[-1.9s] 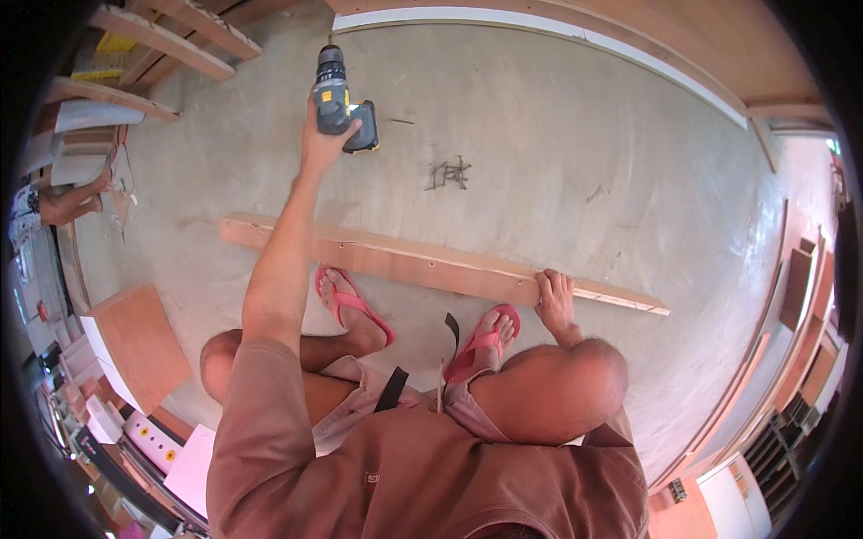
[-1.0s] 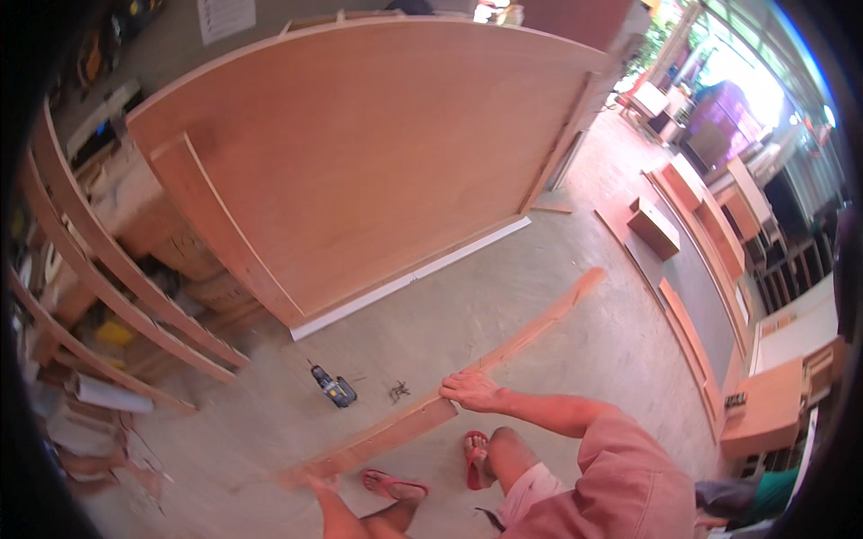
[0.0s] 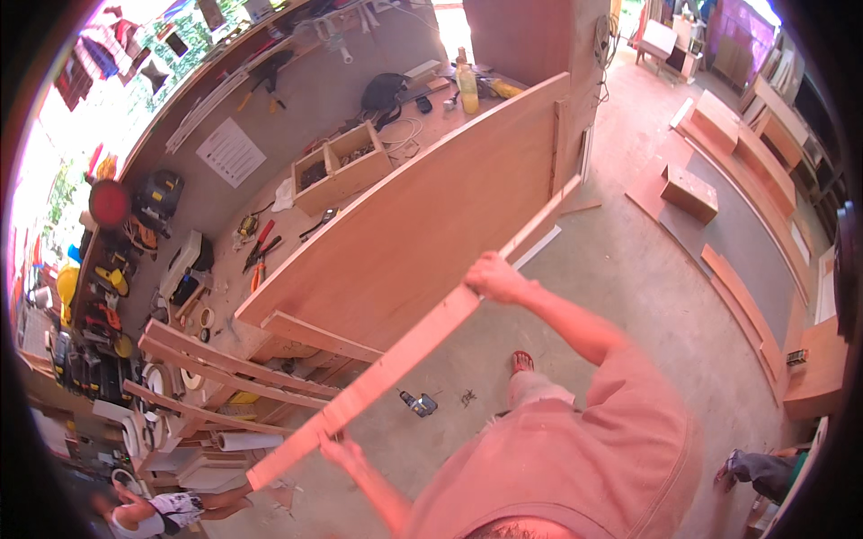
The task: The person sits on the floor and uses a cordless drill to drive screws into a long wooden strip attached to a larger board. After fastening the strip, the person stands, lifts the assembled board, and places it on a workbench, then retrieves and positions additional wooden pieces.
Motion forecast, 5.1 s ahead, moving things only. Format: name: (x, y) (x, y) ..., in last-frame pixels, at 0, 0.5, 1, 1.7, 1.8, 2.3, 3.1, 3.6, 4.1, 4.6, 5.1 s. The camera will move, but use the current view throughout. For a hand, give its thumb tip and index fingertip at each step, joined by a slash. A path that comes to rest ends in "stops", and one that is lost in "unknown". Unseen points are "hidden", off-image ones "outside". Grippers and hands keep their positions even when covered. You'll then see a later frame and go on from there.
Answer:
long wooden strip assembly: (425, 334) (414, 189) (413, 201) (346, 248) (342, 250) (338, 247) (324, 266) stops
left hand: (314, 431)/(318, 422) (311, 272)/(314, 267) (353, 249)/(354, 247) (345, 250)/(351, 258) (318, 280)/(328, 286) (248, 323)/(253, 334) stops
right hand: (476, 288)/(470, 285) (485, 136)/(475, 133) (507, 141)/(508, 119) (422, 205)/(385, 188) (421, 202)/(382, 192) (428, 196)/(392, 193) (432, 190)/(400, 187) (435, 191)/(402, 188) (434, 193)/(403, 188) stops

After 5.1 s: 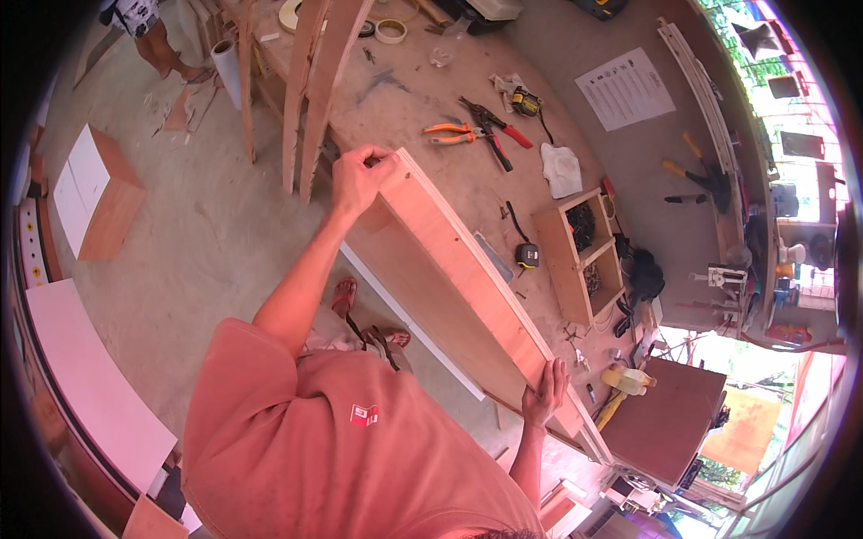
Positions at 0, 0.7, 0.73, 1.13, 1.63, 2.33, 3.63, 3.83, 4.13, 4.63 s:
long wooden strip assembly: (472, 276) (475, 286) (475, 287) (476, 286) (478, 288) (479, 281) (480, 293) (494, 310) (500, 316) (501, 316)
left hand: (394, 158)/(387, 158) (392, 156)/(382, 158) (392, 156)/(382, 158) (389, 149)/(379, 154) (389, 144)/(379, 150) (392, 142)/(379, 145) (387, 143)/(376, 139) (394, 180)/(401, 140) (397, 234)/(449, 209) (393, 222)/(446, 209)
right hand: (536, 385)/(549, 361) (531, 388)/(547, 364) (530, 388)/(548, 363) (484, 349)/(517, 314) (479, 320)/(494, 276) (481, 316)/(494, 273) (473, 315)/(489, 273) (468, 305)/(483, 266) (466, 300)/(479, 262) (463, 294)/(477, 256)

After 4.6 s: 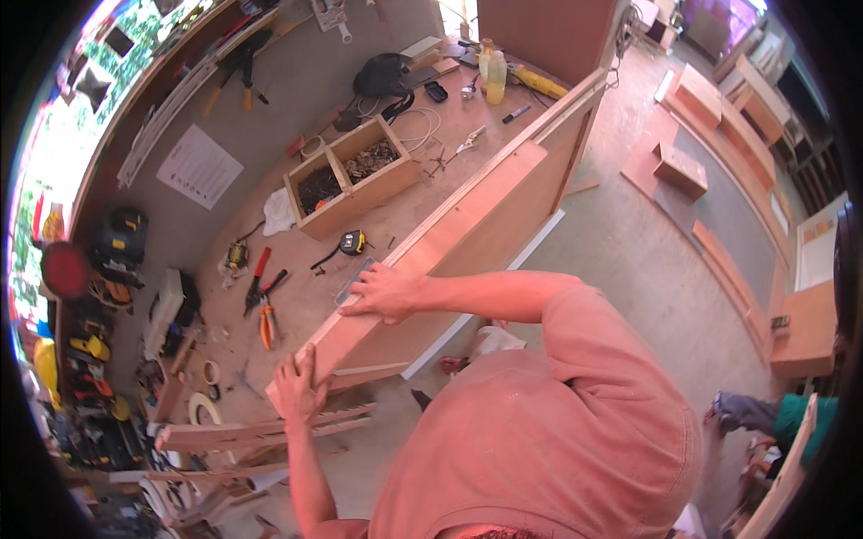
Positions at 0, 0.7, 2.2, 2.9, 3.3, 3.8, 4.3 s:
long wooden strip assembly: (405, 269) (404, 269) (374, 297) (380, 269) (421, 228) (425, 226) (419, 244)
left hand: (328, 383)/(307, 347) (330, 384)/(309, 348) (335, 370)/(320, 338) (308, 357)/(302, 348) (312, 363)/(291, 341) (311, 363)/(294, 341) (320, 363)/(299, 341)
right hand: (382, 316)/(342, 313) (384, 318)/(343, 314) (443, 262)/(445, 240) (493, 169)/(478, 178) (467, 182)/(455, 192) (473, 180)/(464, 188) (481, 189)/(476, 189)

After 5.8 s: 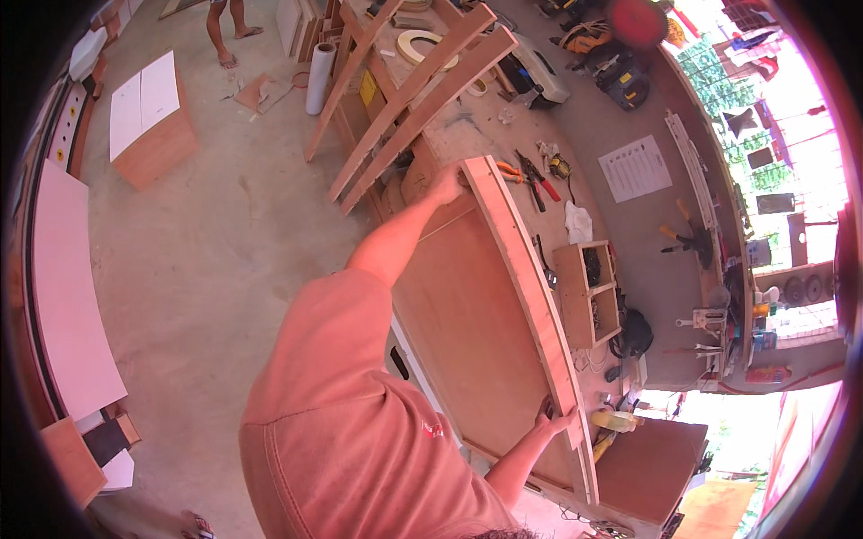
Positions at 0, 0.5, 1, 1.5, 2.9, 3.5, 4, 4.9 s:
long wooden strip assembly: (533, 296) (528, 295) (531, 294) (534, 304) (520, 293) (518, 332) (518, 332) (504, 306)
left hand: (467, 188)/(465, 162) (463, 180)/(466, 165) (463, 188)/(461, 168) (438, 201)/(432, 178) (439, 351)/(436, 345) (466, 392)/(465, 387) (457, 379)/(454, 373) (485, 261)/(493, 264)
right hand: (579, 403)/(569, 396) (577, 406)/(569, 400) (579, 407)/(568, 399) (578, 412)/(562, 406) (540, 397)/(541, 391) (502, 413)/(499, 426) (460, 405)/(458, 409) (557, 412)/(551, 396)

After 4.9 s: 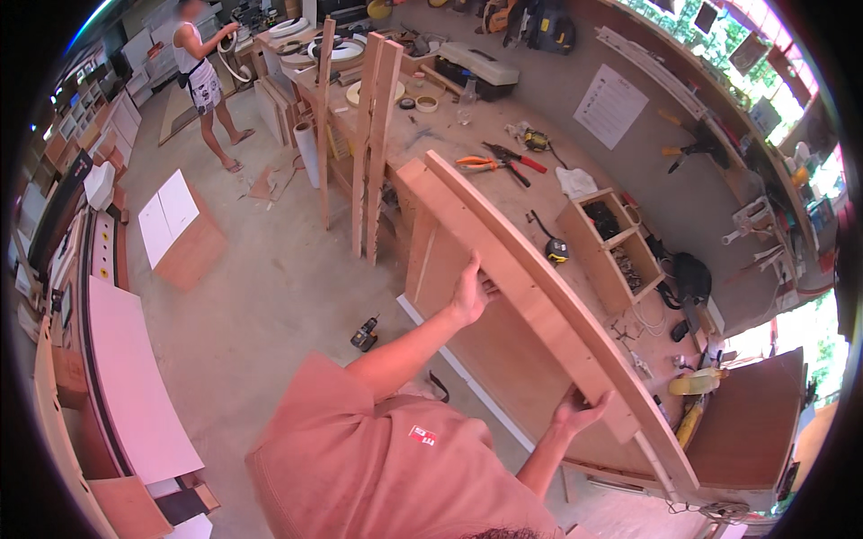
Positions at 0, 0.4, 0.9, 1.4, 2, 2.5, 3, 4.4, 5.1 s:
long wooden strip assembly: (526, 296) (499, 328) (660, 334) (602, 414) (589, 370) (595, 362) (594, 359) (663, 407) (496, 334)
left hand: (473, 251)/(492, 255) (475, 265)/(496, 250) (689, 355)/(688, 361) (633, 440)/(637, 418) (510, 319)/(556, 302) (520, 297)/(556, 290) (517, 294)/(553, 287) (552, 369)/(568, 340) (483, 309)/(481, 306)
right hand: (612, 396)/(606, 381) (558, 447)/(555, 418) (536, 420)/(546, 415) (577, 402)/(568, 403) (638, 424)/(610, 412) (640, 411)/(612, 400) (639, 409)/(609, 401) (669, 437)/(662, 375) (512, 406)/(537, 372)

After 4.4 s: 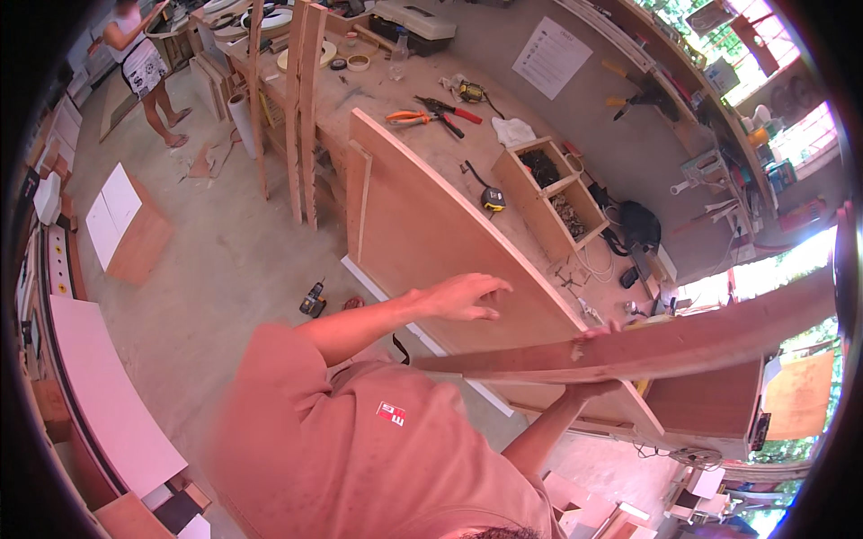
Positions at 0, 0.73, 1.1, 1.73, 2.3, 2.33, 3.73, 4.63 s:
long wooden strip assembly: (614, 353) (434, 287) (449, 273) (510, 280) (503, 279) (506, 279) (444, 220) (479, 268)
left hand: (492, 319)/(507, 289) (417, 262)/(416, 260) (420, 234)/(425, 239) (426, 192)/(432, 204) (420, 190)/(427, 195) (421, 190)/(428, 195) (352, 144)/(356, 122) (331, 142)/(336, 129)
right hand: (621, 384)/(608, 321) (457, 359)/(480, 323) (494, 367)/(511, 332) (520, 303)/(527, 284) (510, 301)/(521, 281) (510, 301)/(521, 280) (549, 339)/(564, 305) (523, 327)/(546, 296)

